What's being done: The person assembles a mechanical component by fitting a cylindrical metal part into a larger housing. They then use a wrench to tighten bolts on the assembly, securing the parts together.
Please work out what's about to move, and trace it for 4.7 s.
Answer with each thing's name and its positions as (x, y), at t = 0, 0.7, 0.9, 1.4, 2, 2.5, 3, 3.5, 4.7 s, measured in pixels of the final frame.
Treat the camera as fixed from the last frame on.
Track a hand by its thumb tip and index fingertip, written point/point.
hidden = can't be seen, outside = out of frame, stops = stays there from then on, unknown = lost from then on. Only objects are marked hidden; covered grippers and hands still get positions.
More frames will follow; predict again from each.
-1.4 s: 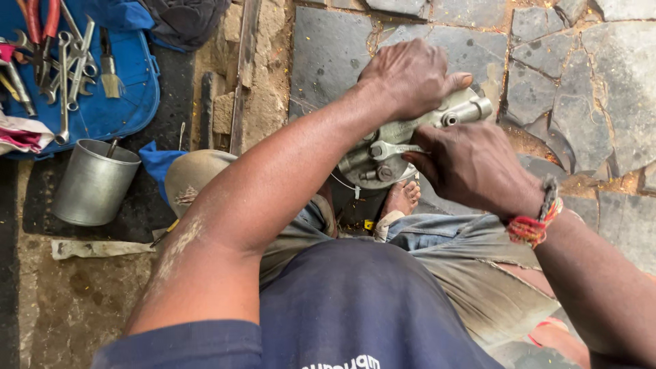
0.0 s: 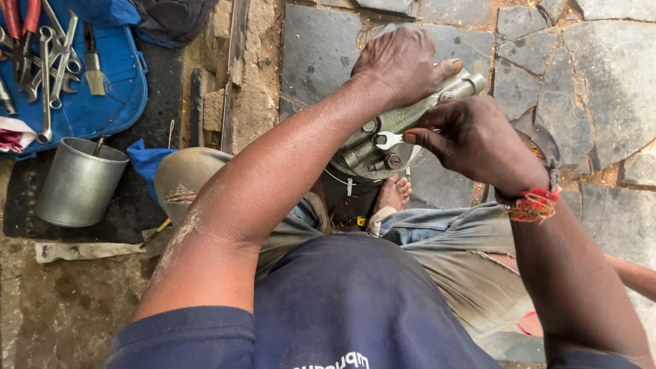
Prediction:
silver open-ended wrench: (404, 138) (399, 156) (409, 149) (405, 131) (403, 135) (403, 152) (400, 140) (399, 147) (395, 131)
left hand: (454, 66)/(414, 59) (448, 42)/(426, 40) (442, 47)/(419, 51) (445, 52)/(418, 52) (447, 49)/(416, 63) (440, 43)/(415, 42) (447, 57)/(418, 62) (440, 55)/(412, 61) (434, 43)/(411, 47)
right hand: (410, 140)/(411, 134) (403, 181)/(420, 189) (428, 166)/(429, 171) (415, 127)/(415, 121) (400, 143)/(427, 136) (413, 167)/(425, 172) (409, 141)/(409, 133) (397, 159)/(414, 149) (398, 129)/(411, 119)

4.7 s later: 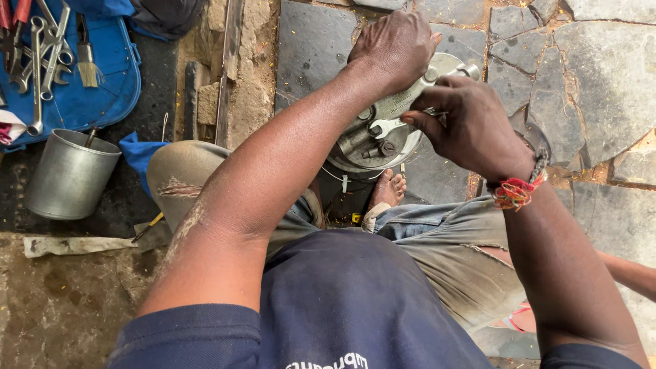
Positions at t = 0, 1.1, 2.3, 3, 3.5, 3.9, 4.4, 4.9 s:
silver open-ended wrench: (400, 123) (404, 128) (475, 97) (483, 103) (474, 71) (448, 126) (421, 104) (416, 95)
metal filter housing with cylindrical canister: (402, 105) (402, 109) (398, 106) (400, 103) (383, 110) (380, 134) (368, 142) (362, 127)
left hand: (437, 36)/(414, 40) (430, 44)/(410, 59) (404, 78)/(382, 21) (393, 164)/(358, 87) (353, 113)/(350, 94) (340, 98)/(360, 112) (315, 103)/(330, 135) (334, 91)/(341, 92)
right hand: (404, 121)/(416, 111) (399, 138)/(429, 135) (462, 92)/(448, 87) (470, 98)/(451, 92) (467, 90)/(443, 97) (430, 128)/(409, 136) (411, 106)/(386, 114) (402, 96)/(384, 100)

